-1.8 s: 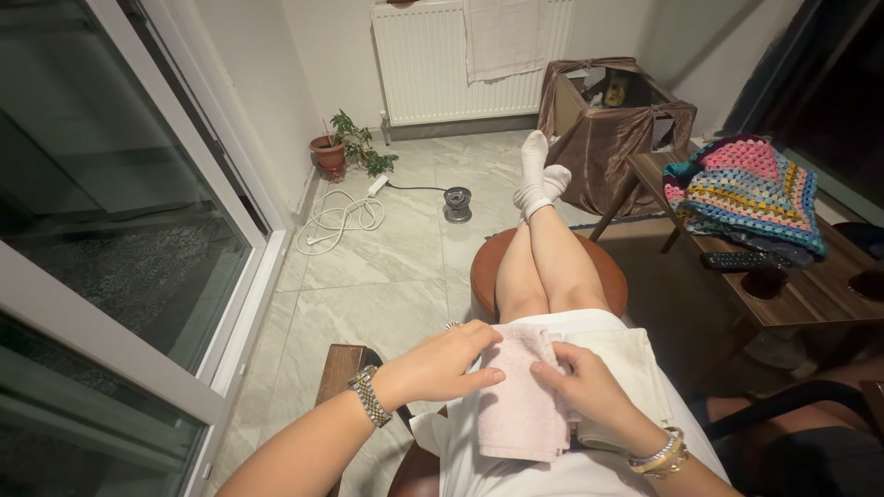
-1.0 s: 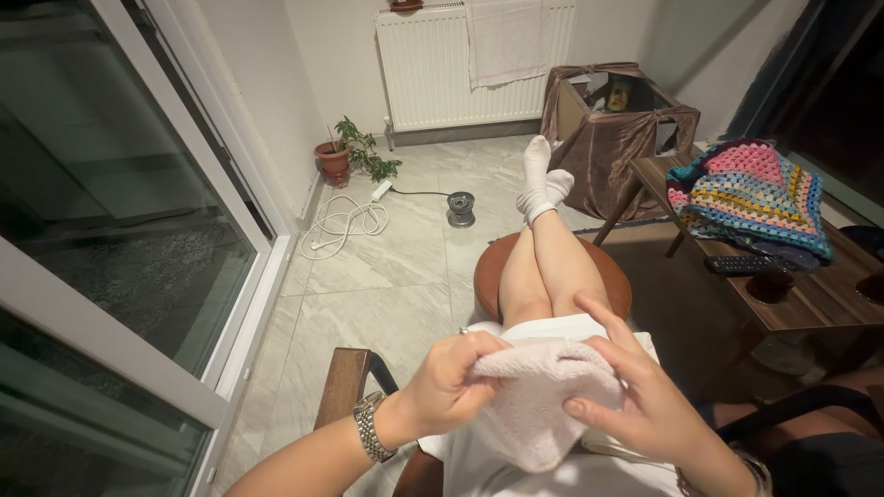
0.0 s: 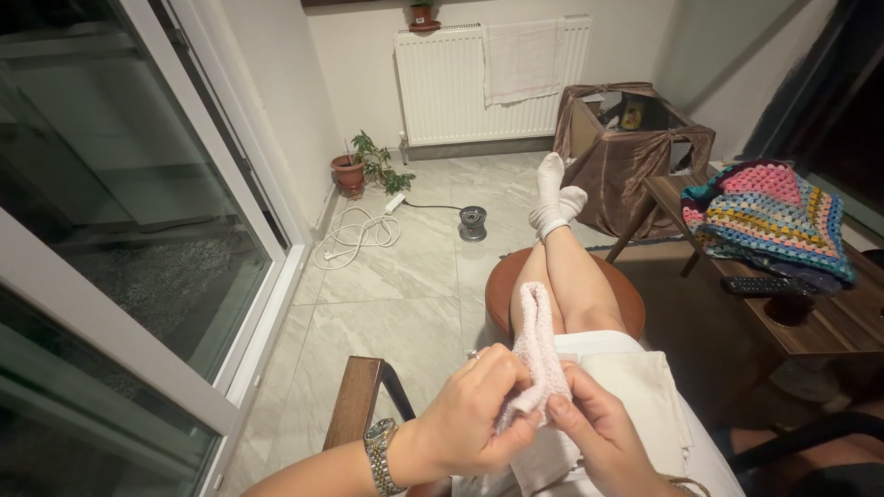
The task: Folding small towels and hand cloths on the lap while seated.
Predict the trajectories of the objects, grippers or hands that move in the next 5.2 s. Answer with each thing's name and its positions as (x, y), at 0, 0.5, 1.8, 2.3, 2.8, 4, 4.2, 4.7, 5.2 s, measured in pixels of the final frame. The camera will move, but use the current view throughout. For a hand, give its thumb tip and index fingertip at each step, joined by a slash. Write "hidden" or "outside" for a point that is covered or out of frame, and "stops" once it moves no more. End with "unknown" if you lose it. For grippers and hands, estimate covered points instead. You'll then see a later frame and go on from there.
plain pale pink terry towel: (536, 362) (566, 387) (562, 338) (579, 327) (568, 362) (639, 396) stops
pink towel with lace embroidery: hidden hidden (553, 422) (553, 422) (553, 422) (553, 422) (553, 422) (550, 396) (551, 408)
left hand: (533, 416)/(522, 386) (447, 300)/(462, 301) (449, 285)/(430, 246) (461, 316)/(464, 293) (463, 303)/(483, 304) (521, 383)/(519, 355) (523, 389)/(519, 360) (520, 394)/(520, 362) (519, 399)/(516, 364)
right hand: (559, 398)/(532, 378) (708, 326)/(692, 322) (700, 334)/(693, 304) (671, 369)/(671, 344) (681, 324)/(655, 326) (626, 470)/(613, 413) (600, 441)/(600, 396) (538, 465)/(525, 413) (556, 421)/(541, 400)

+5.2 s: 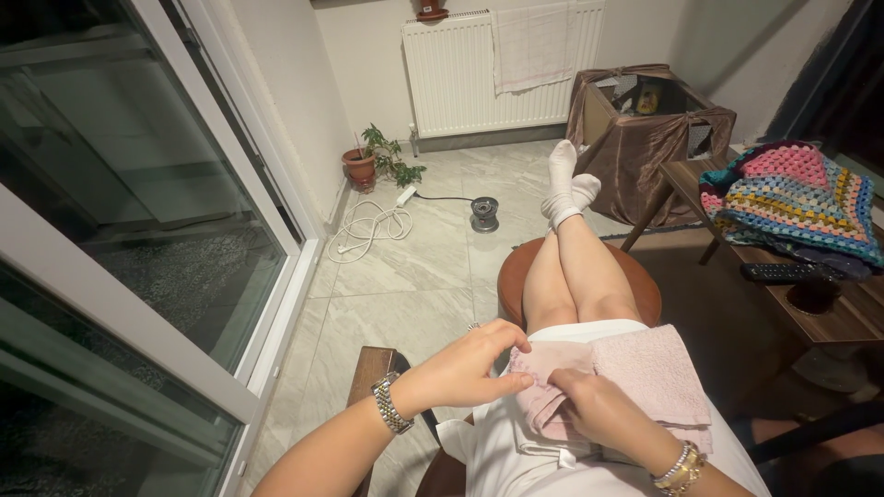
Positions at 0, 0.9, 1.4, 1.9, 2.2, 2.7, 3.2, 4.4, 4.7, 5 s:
pink towel with lace embroidery: (552, 387) (567, 409) (534, 339) (546, 365) (556, 412) (556, 399) (618, 369) (572, 374) (618, 380) (632, 353)
left hand: (528, 385)/(525, 351) (529, 362)/(550, 374) (498, 320)/(517, 302) (493, 365)/(528, 321) (518, 387)/(533, 304) (517, 366)/(517, 352) (498, 328)/(489, 332) (444, 285)/(503, 282) (523, 365)/(534, 369) (478, 296)/(499, 300)
right hand: (567, 407)/(552, 386) (592, 421)/(585, 378) (622, 337)/(596, 314) (595, 336)/(581, 305) (577, 359)/(552, 341) (593, 358)/(578, 336) (753, 305)/(763, 306) (684, 339)/(655, 330) (727, 319)/(697, 301) (765, 312)/(747, 295)

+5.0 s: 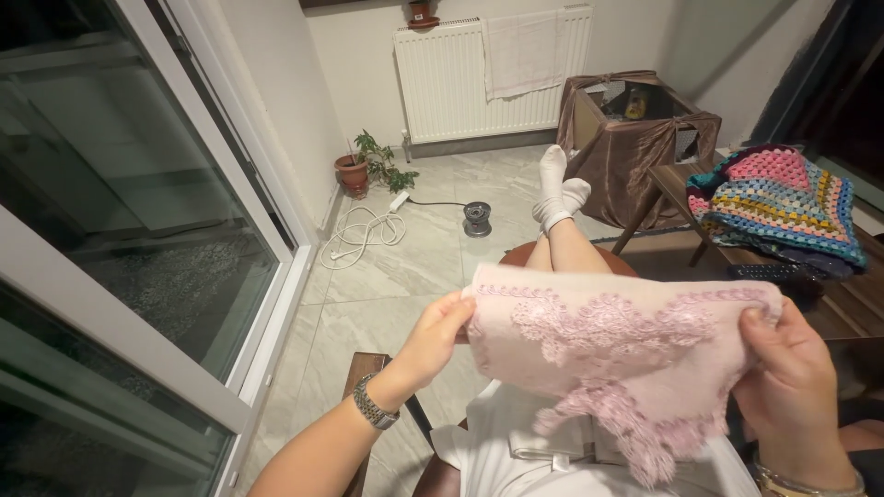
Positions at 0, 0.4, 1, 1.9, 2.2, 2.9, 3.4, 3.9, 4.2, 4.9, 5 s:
pink towel with lace embroidery: (619, 356) (600, 363) (596, 375) (595, 406) (522, 407) (499, 372) (603, 365) (608, 361) stops
white fringed towel with gold lettering: (550, 439) (550, 439) (550, 439) (550, 439) (550, 439) (550, 439) (550, 439) (550, 439) (515, 396) (531, 391) (532, 388)
left hand: (470, 301)/(492, 306) (471, 301)/(485, 282) (468, 317)/(473, 305) (508, 412)/(538, 406) (520, 386)/(542, 375) (504, 338)/(529, 334) (496, 324)/(511, 315) (506, 343)/(511, 322) (509, 355)/(513, 323) (523, 392)/(512, 323) (522, 385)/(512, 316)
right hand: (750, 315)/(733, 300) (725, 322)/(716, 307) (723, 345)/(708, 327) (657, 318)/(657, 331) (573, 394)/(579, 362) (548, 435)/(529, 386) (634, 407)/(601, 374) (548, 445)/(537, 400) (533, 431)/(531, 411) (590, 339)/(573, 328) (593, 333)/(572, 326)

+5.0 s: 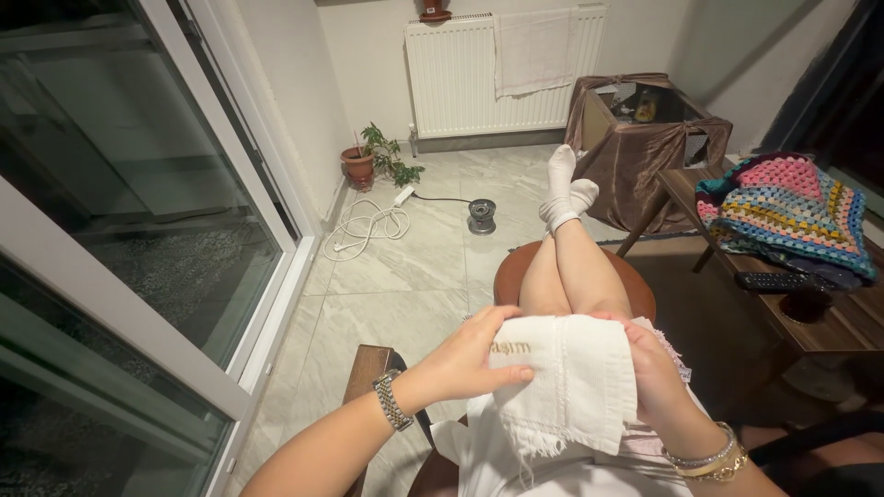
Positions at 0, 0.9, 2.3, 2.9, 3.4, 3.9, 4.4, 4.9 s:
white fringed towel with gold lettering: (564, 384) (552, 393) hidden (532, 373) (548, 361) (589, 368) (607, 373) (612, 380)
left hand: (530, 381)/(520, 311) (514, 361)/(525, 351) (556, 436)/(545, 330) (530, 371)/(540, 352) (508, 337)/(518, 338) (487, 317)/(465, 265) (503, 333)/(487, 320) (503, 337)/(474, 337)
right hand: (601, 331)/(579, 323) (566, 383)/(552, 348) (530, 453)/(537, 360) (554, 408)/(546, 373) (615, 371)/(595, 353) (718, 337)/(716, 315) (748, 334)/(764, 326) (763, 342)/(769, 329)

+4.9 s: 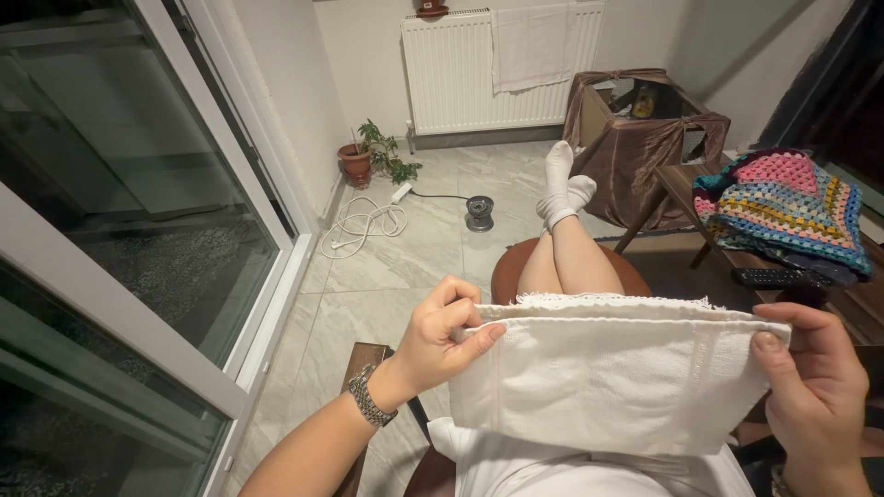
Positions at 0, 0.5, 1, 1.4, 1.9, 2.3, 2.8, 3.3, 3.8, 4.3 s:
white fringed towel with gold lettering: (608, 373) (596, 377) (609, 385) (596, 392) (546, 380) (601, 382) (568, 370) (575, 352) (559, 407) (543, 320)
left hand: (501, 333)/(472, 332) (497, 334)/(450, 340) (488, 354)/(475, 327) (496, 330)/(512, 348) (536, 382)/(553, 369) (516, 367)/(498, 289) (516, 340)/(512, 311) (508, 367)/(511, 327) (517, 365)/(508, 346) (468, 296)/(445, 259)
right hand: (762, 339)/(767, 326) (760, 346)/(757, 335) (786, 343)/(775, 327) (720, 305)/(722, 291) (555, 412)/(570, 353) (645, 355)/(656, 307) (600, 338)/(586, 316) (591, 373)/(600, 316) (601, 380)/(579, 354) (566, 362)/(558, 326)

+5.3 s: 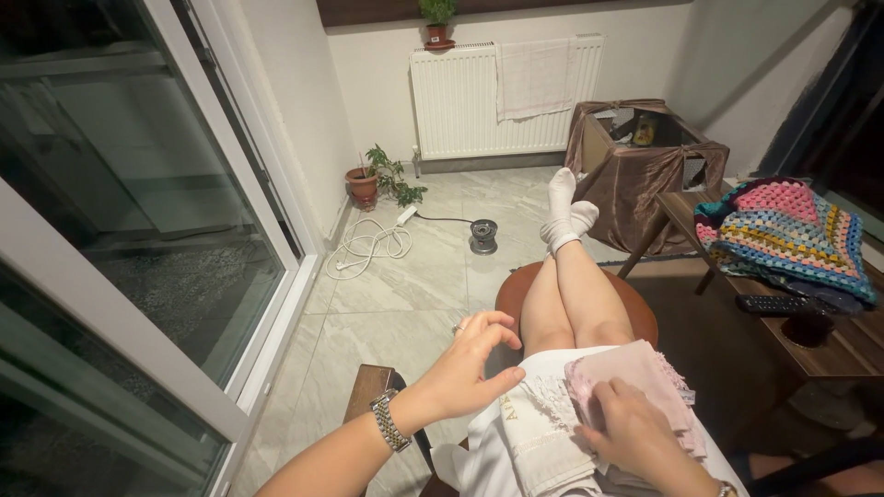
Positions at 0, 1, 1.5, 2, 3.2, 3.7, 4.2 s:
pink towel with lace embroidery: (635, 384) (638, 388) (647, 414) (563, 402) (525, 378) (527, 388) (566, 385)
left hand: (521, 378)/(515, 351) (521, 393)/(518, 359) (504, 339)/(536, 354) (509, 354)/(563, 371) (540, 402)/(538, 370) (512, 368)/(518, 360) (480, 348)/(473, 312)
right hand: (578, 429)/(591, 396) (680, 356)/(692, 349) (725, 413)/(760, 366) (606, 398)/(622, 356) (555, 402)/(550, 382) (592, 387)/(584, 369) (706, 340)/(725, 310)

